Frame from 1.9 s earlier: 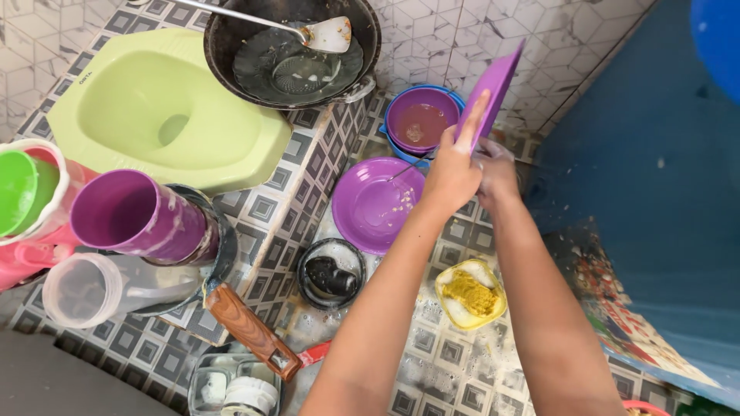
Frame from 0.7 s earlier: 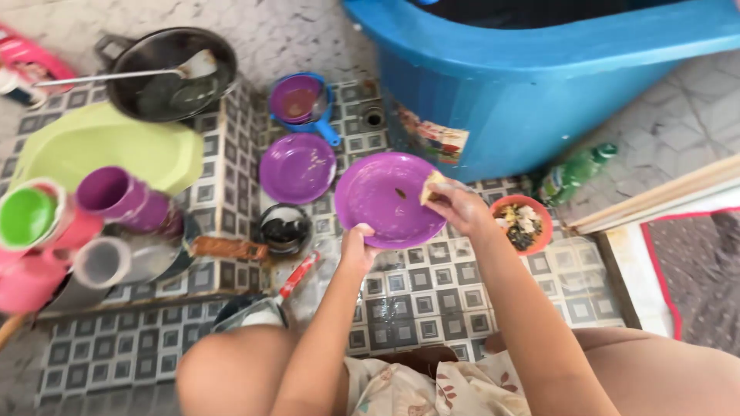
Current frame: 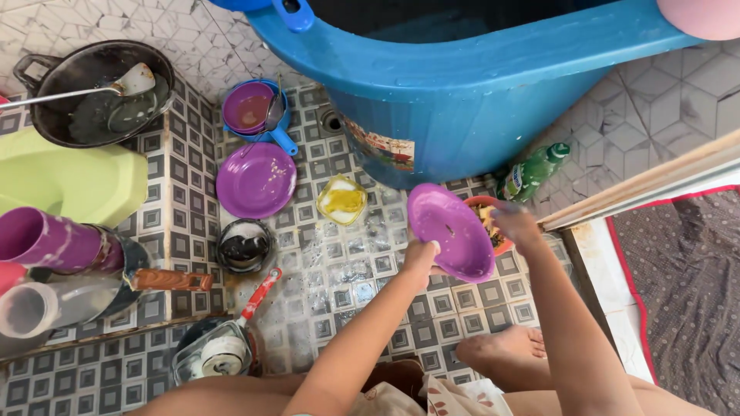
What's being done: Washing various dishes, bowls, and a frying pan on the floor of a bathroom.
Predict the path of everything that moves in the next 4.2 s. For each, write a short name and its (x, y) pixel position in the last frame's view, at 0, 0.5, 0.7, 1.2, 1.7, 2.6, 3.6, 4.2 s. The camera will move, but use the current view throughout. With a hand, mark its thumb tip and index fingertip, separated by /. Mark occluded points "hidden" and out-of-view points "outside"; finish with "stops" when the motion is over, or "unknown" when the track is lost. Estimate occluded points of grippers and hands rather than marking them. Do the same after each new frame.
purple plastic plate: (451, 232) (454, 220) (454, 217) (397, 232) (261, 228) (266, 216) (208, 158) (248, 182)
yellow sponge: (343, 200) (343, 200) (343, 200) (343, 200) (343, 200) (351, 213) (233, 186) (217, 159)
left hand: (437, 248)/(441, 240) (441, 236)/(426, 201) (444, 231)/(437, 205) (374, 251)/(378, 245) (255, 262)/(236, 247) (259, 246)/(243, 240) (178, 171)/(177, 161) (199, 193)/(203, 171)
right hand: (488, 212)/(487, 206) (481, 230)/(477, 219) (494, 223)/(492, 205) (442, 209)/(441, 195) (365, 223)/(356, 210) (354, 226)/(353, 208) (239, 185)/(234, 170) (220, 172)/(224, 144)

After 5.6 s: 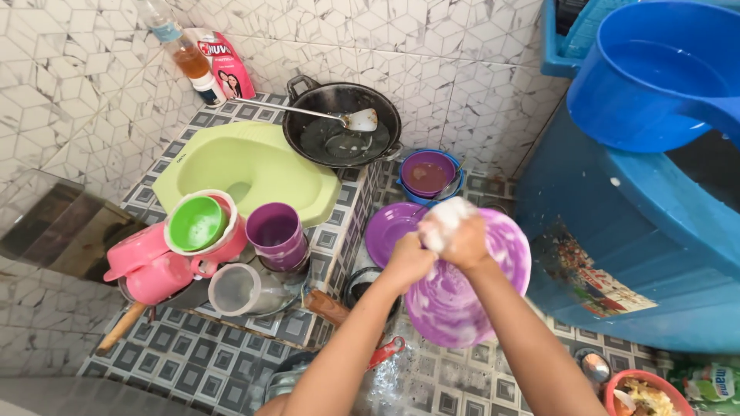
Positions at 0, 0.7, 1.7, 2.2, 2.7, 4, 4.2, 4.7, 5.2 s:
purple plastic plate: (467, 280) (469, 280) (469, 255) (474, 266) (489, 276) (444, 252) (457, 277) (469, 276) (466, 268)
yellow sponge: (446, 220) (499, 212) (458, 198) (493, 199) (502, 214) (449, 293) (492, 253) (465, 250) (503, 224)
left hand: (433, 256)/(438, 235) (433, 252)/(440, 231) (434, 235)/(435, 219) (431, 246)/(431, 233) (443, 241)/(445, 233) (391, 241)/(393, 233) (412, 242)/(388, 236) (438, 245)/(436, 249) (435, 247)/(432, 258)
right hand: (434, 218)/(437, 213) (481, 199)/(486, 201) (450, 192)/(457, 185) (458, 208)/(463, 197) (472, 219)/(482, 195) (432, 305)/(428, 288) (466, 269)/(475, 250) (470, 249)/(467, 239) (486, 220)/(479, 213)

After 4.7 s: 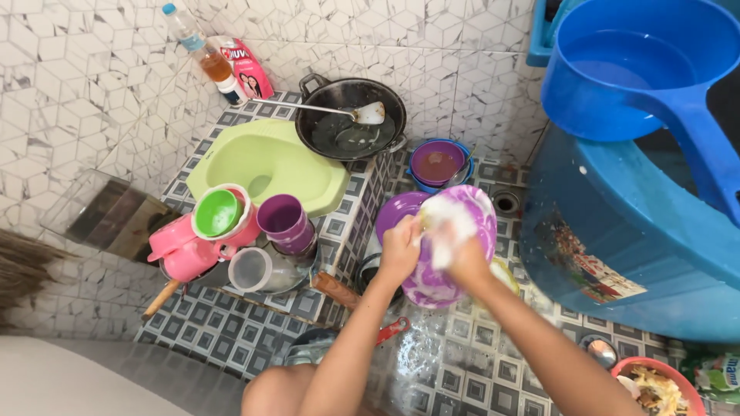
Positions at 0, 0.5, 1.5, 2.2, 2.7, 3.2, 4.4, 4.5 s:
purple plastic plate: (449, 247) (445, 240) (439, 246) (430, 241) (427, 201) (437, 191) (467, 237) (464, 241)
yellow sponge: (443, 223) (480, 198) (493, 219) (473, 206) (492, 198) (431, 216) (536, 231) (540, 241)
left hand: (420, 219)/(420, 223) (416, 220)/(416, 231) (418, 216)/(420, 217) (397, 207)/(401, 211) (374, 186)/(390, 188) (397, 185)/(411, 196) (474, 280)/(470, 276) (470, 284)/(467, 277)
right hand: (448, 222)/(447, 213) (465, 196)/(460, 189) (482, 207)/(477, 205) (455, 206)/(461, 193) (479, 193)/(490, 179) (442, 217)/(439, 200) (514, 205)/(505, 197) (514, 219)/(509, 210)

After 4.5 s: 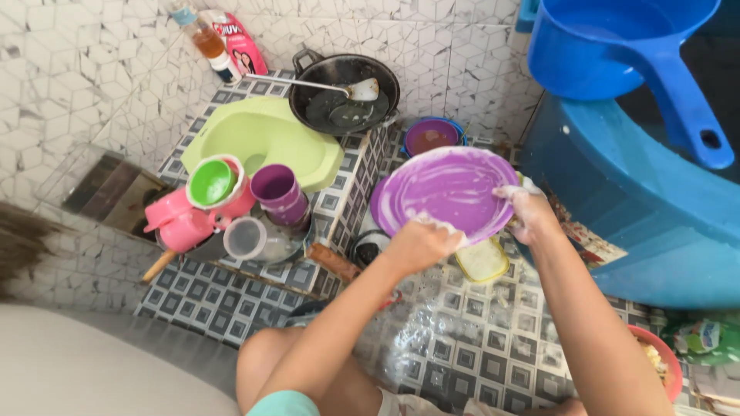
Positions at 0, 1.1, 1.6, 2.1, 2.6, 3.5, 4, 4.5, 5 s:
purple plastic plate: (446, 199) (396, 188) (382, 178) (360, 149) (332, 110) (357, 111) stops
black wok: (345, 95) (345, 95) (340, 103) (380, 70) (405, 83) (446, 181) (485, 231) (475, 261) (465, 256)
metal spatula: (324, 87) (324, 87) (314, 91) (352, 59) (378, 66) (409, 163) (445, 213) (441, 247) (429, 244)
yellow sponge: (520, 202) (400, 137) (387, 155) (436, 130) (458, 151) (516, 265) (574, 322) (560, 337) (556, 316)
left hand: (453, 243)/(450, 237) (377, 212)/(377, 206) (372, 200)/(369, 191) (348, 171)/(344, 167) (333, 126)/(328, 137) (381, 171)/(383, 179) (415, 211)/(411, 215) (412, 247)/(410, 252) (415, 256)/(405, 243)
right hand: (496, 182)/(491, 174) (386, 117)/(387, 129) (385, 134)/(383, 137) (437, 101)/(436, 103) (463, 124)/(460, 127) (528, 233)/(516, 235) (575, 287)/(562, 290) (549, 307)/(540, 311) (540, 292)/(532, 295)

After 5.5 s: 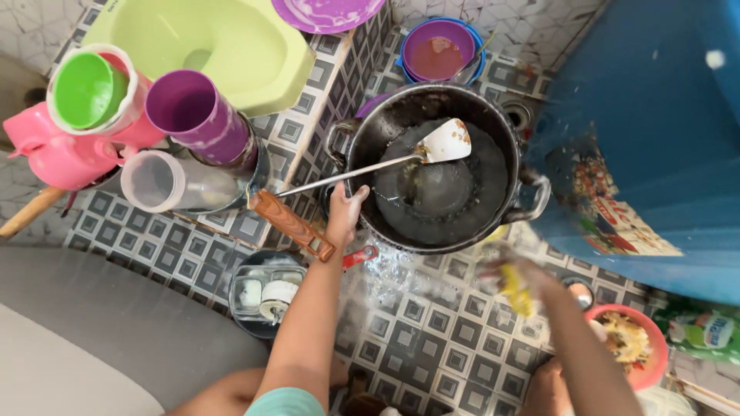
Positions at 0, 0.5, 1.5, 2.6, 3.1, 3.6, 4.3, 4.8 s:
purple plastic plate: (371, 106) (371, 106) (371, 106) (390, 132) (382, 126) (363, 117) (349, 81) (400, 115)
black wok: (431, 168) (427, 171) (461, 230) (447, 242) stops
metal spatula: (384, 164) (380, 164) (418, 218) (409, 219) stops
yellow sponge: (516, 289) (498, 233) (551, 263) (451, 165) (433, 160) (476, 129) (459, 89) (402, 102)
left hand: (368, 190)/(362, 178) (363, 182)/(356, 172) (404, 227)/(402, 214) (364, 145)/(351, 145) (358, 151)/(348, 151) (353, 137)/(340, 120) (329, 99)/(320, 82) (374, 103)/(366, 77)
right hand: (504, 241)/(485, 262) (498, 180)/(486, 182) (518, 246)/(535, 246) (434, 141)/(443, 145) (419, 141)/(423, 149) (465, 124)/(494, 107) (441, 97)/(455, 84) (399, 107)/(390, 124)

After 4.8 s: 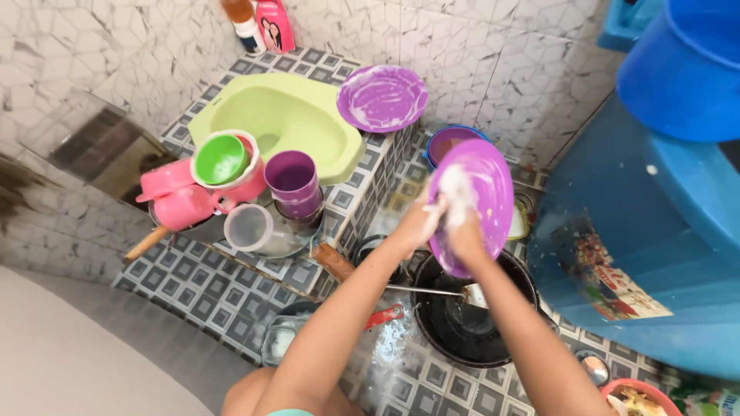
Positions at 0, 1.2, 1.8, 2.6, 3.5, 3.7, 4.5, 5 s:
purple plastic plate: (471, 208) (471, 215) (453, 223) (447, 224) (447, 229) (454, 220) (460, 194) (457, 200)
yellow sponge: (457, 193) (479, 145) (495, 159) (499, 166) (472, 168) (508, 161) (432, 214) (424, 221)
left hand: (442, 195)/(431, 173) (450, 182)/(460, 157) (417, 196)/(428, 176) (416, 200)/(425, 186) (430, 197)/(431, 188) (431, 189)/(434, 185) (435, 163)/(424, 157) (423, 174)/(418, 174)
right hand: (456, 197)/(443, 208) (469, 131)/(477, 137) (478, 151)/(481, 146) (467, 161)/(474, 164) (453, 173)/(462, 154) (478, 168)/(490, 160) (439, 215)/(436, 199) (418, 235)/(420, 219)

